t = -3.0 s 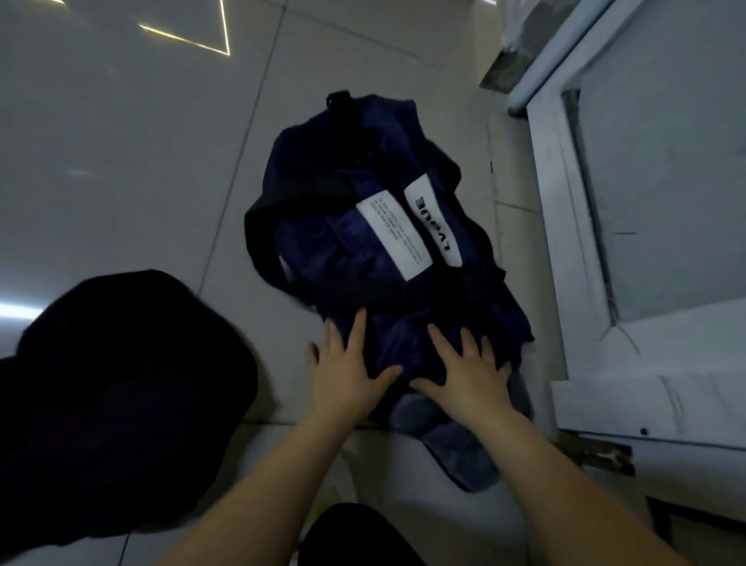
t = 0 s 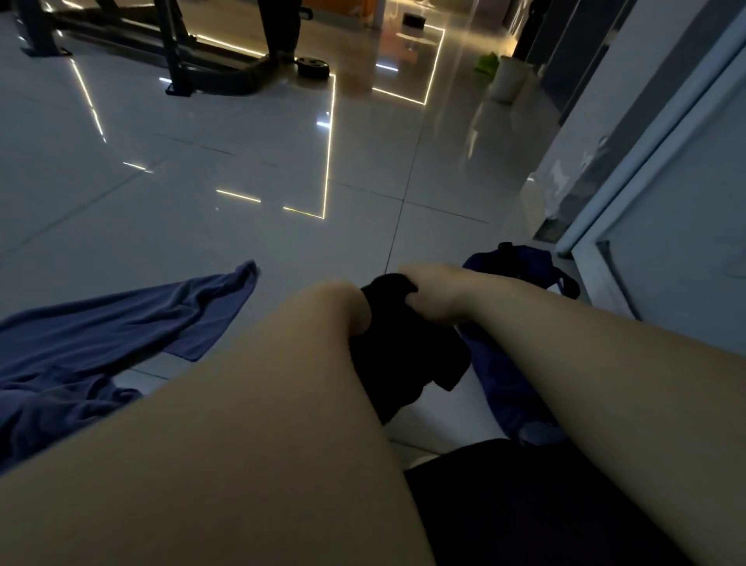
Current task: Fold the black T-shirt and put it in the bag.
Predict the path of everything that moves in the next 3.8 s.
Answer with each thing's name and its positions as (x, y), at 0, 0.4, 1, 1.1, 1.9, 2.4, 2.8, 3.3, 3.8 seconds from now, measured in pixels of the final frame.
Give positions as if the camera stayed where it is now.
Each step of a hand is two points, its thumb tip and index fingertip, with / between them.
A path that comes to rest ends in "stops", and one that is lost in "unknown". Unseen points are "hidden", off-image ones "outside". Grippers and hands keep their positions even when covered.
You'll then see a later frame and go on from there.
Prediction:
black T-shirt: (402, 344) (375, 324) (390, 329) (378, 330) (380, 256) (383, 251) (371, 259) (354, 306) (428, 225)
left hand: (358, 324)/(347, 315) (364, 231)/(363, 249) (365, 261)/(346, 266) (362, 272)/(349, 239) (314, 133)/(326, 131) (308, 82)/(320, 78) (303, 105)/(306, 122) (427, 82)/(413, 94) (353, 186)/(326, 204)
right hand: (406, 294)/(395, 295) (406, 251)/(425, 243) (414, 217)/(414, 204) (401, 192)/(403, 179) (467, 76)/(493, 65) (500, 45)/(507, 52) (503, 31)/(515, 39) (413, 132)/(402, 136) outside

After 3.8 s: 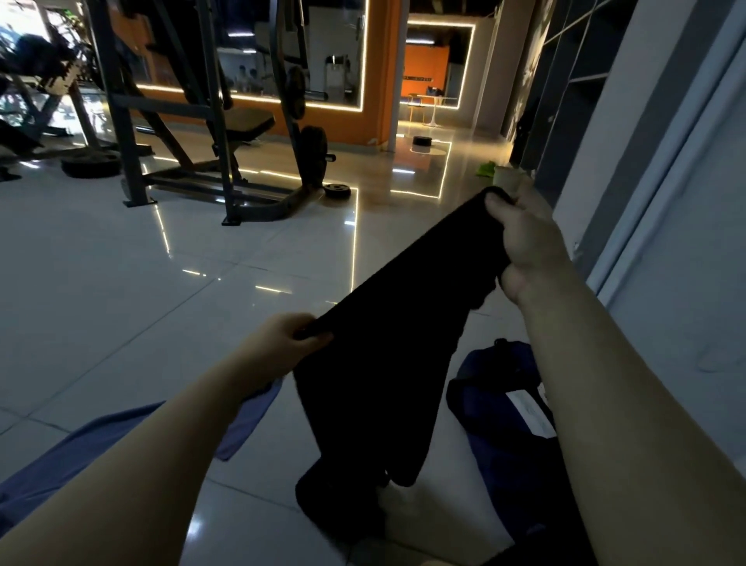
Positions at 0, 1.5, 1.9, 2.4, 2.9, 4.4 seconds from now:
black T-shirt: (390, 356) (419, 342) (384, 334) (430, 314) (465, 329) (415, 376)
left hand: (336, 337)/(322, 344) (318, 246)/(293, 201) (402, 221)/(406, 183) (479, 280)/(454, 228) (506, 305)/(472, 217) (386, 283)/(395, 270)
right hand: (483, 198)/(480, 190) (477, 220)/(463, 213) (410, 246)/(401, 233) (456, 191)/(455, 181) (480, 184)/(494, 166) (429, 207)/(435, 218)

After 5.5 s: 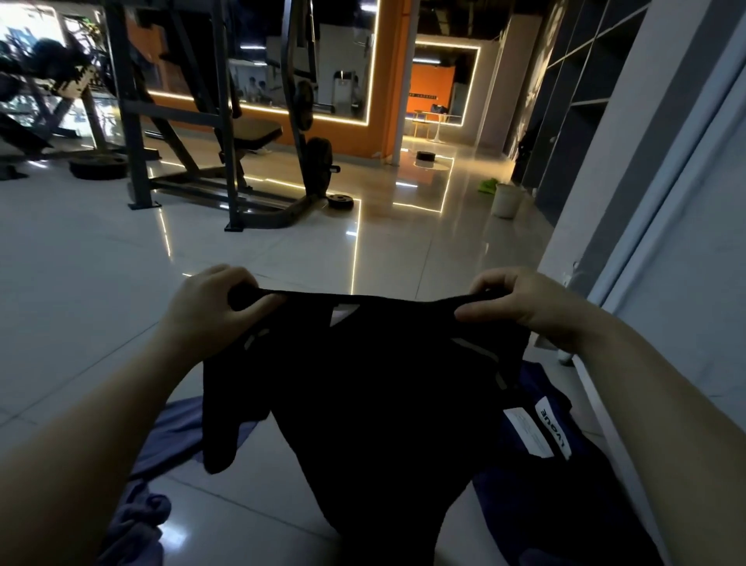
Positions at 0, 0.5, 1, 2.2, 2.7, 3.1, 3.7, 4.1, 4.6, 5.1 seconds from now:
black T-shirt: (373, 403) (364, 387) (345, 370) (372, 503) (308, 533) (303, 503) (313, 520) (313, 539) (318, 523) (325, 521)
left hand: (283, 299)/(259, 292) (246, 275)/(254, 265) (192, 210)/(191, 192) (78, 31)/outside (242, 410)/(210, 413) (242, 402)/(234, 408) (278, 535)/(280, 472) (271, 547)/(277, 477) (292, 526)/(289, 472) (317, 516)/(309, 463)
right hand: (457, 315)/(462, 314) (444, 235)/(427, 252) (469, 262)/(485, 261) outside (421, 387)/(423, 395) (375, 394)/(381, 395) (411, 487)/(416, 478) (417, 454)/(436, 462) (454, 416)/(460, 410) (426, 426)/(423, 404)

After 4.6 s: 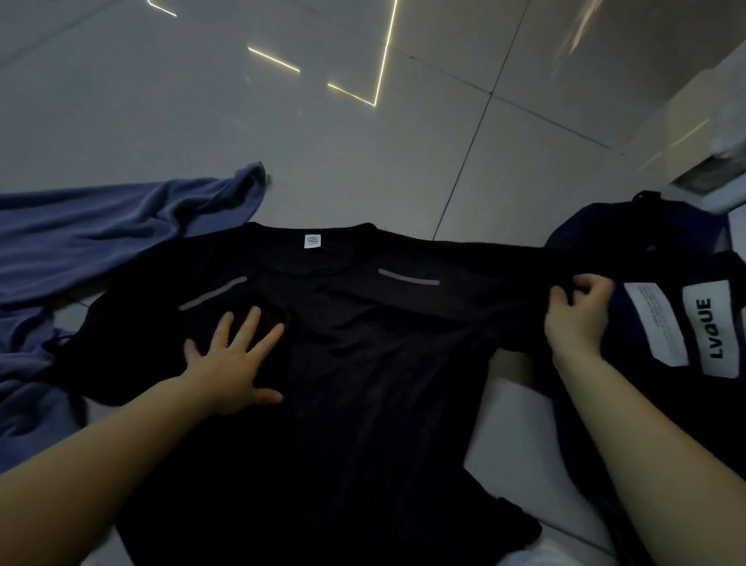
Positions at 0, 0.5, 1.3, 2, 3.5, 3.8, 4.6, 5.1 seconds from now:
left hand: (284, 399)/(282, 323) (320, 391)/(312, 316) (153, 316)/(128, 328) (92, 289)/(89, 295) (37, 274)/(53, 288) (5, 283)/(21, 290) (93, 331)/(83, 353) (66, 301)/(52, 306)
right hand: (560, 287)/(572, 278) (510, 297)/(513, 261) (234, 352)/(240, 286) (239, 381)/(250, 291) (188, 371)/(182, 310) (193, 366)/(183, 302) (212, 380)/(206, 310) (159, 370)/(158, 307)

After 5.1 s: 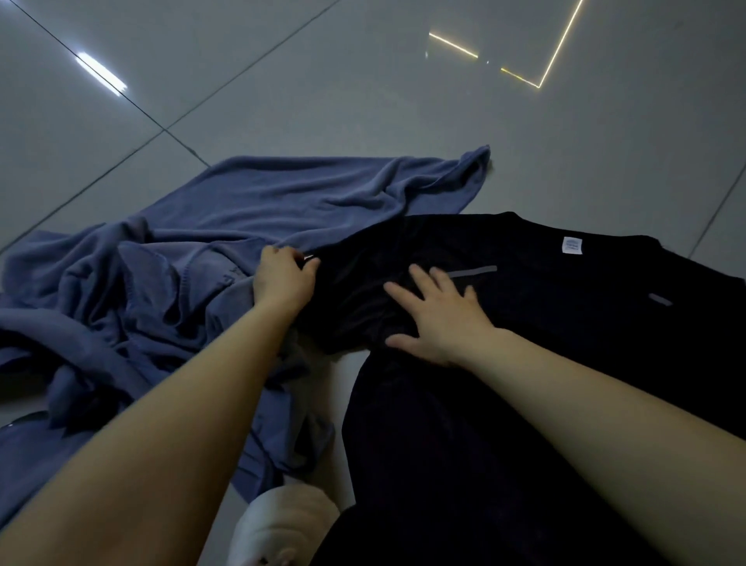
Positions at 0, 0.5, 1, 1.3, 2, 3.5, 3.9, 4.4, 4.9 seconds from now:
black T-shirt: (536, 408) (531, 407) (536, 396) (545, 399) (540, 391) (552, 377) (571, 398) (565, 417) (563, 408)
left hand: (315, 259)/(300, 259) (306, 243)/(273, 248) (285, 227)/(296, 208) (434, 231)/(434, 193) (471, 284)/(464, 242) (432, 434)/(434, 384) (386, 464)/(452, 385) (392, 500)/(441, 398) (487, 329)/(472, 304)
right hand: (386, 340)/(386, 279) (379, 327)/(388, 266) (396, 307)/(423, 240) (509, 302)/(531, 244) (609, 411)/(635, 335) (740, 516)/outside outside outside (686, 382)/(690, 349)

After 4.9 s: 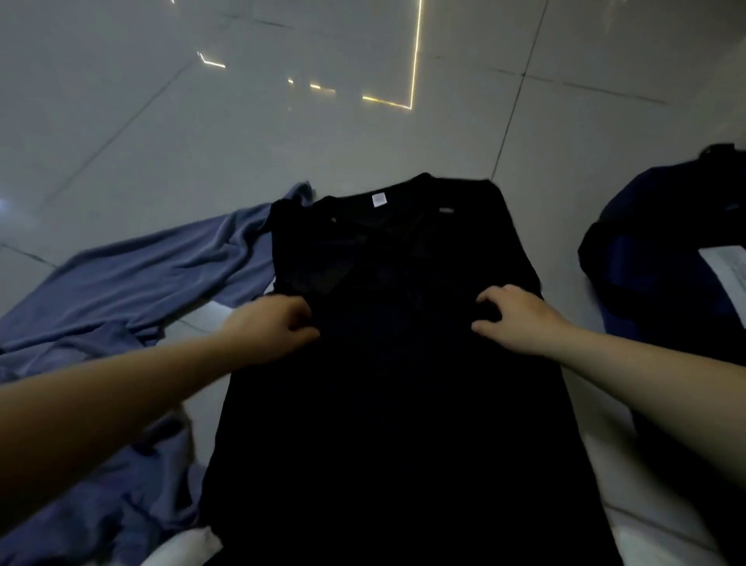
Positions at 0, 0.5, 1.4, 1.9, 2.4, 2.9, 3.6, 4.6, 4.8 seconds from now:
black T-shirt: (396, 373) (392, 324) (380, 302) (388, 334) (386, 342) (388, 341) (394, 341) stops
left hand: (318, 331)/(309, 315) (294, 220)/(284, 221) (268, 196)/(267, 179) (274, 350)/(275, 333) (193, 451)/(243, 401) (223, 432)/(231, 372) (234, 400)/(227, 411) (237, 384)/(227, 394) (270, 415)/(249, 393)
right hand: (470, 322)/(476, 295) (487, 197)/(514, 190) (505, 192)/(498, 174) (508, 355)/(501, 340) (537, 388)/(522, 386) (460, 440)/(429, 397) (326, 426)/(318, 372) (331, 433)/(333, 384) (331, 441)/(336, 387)

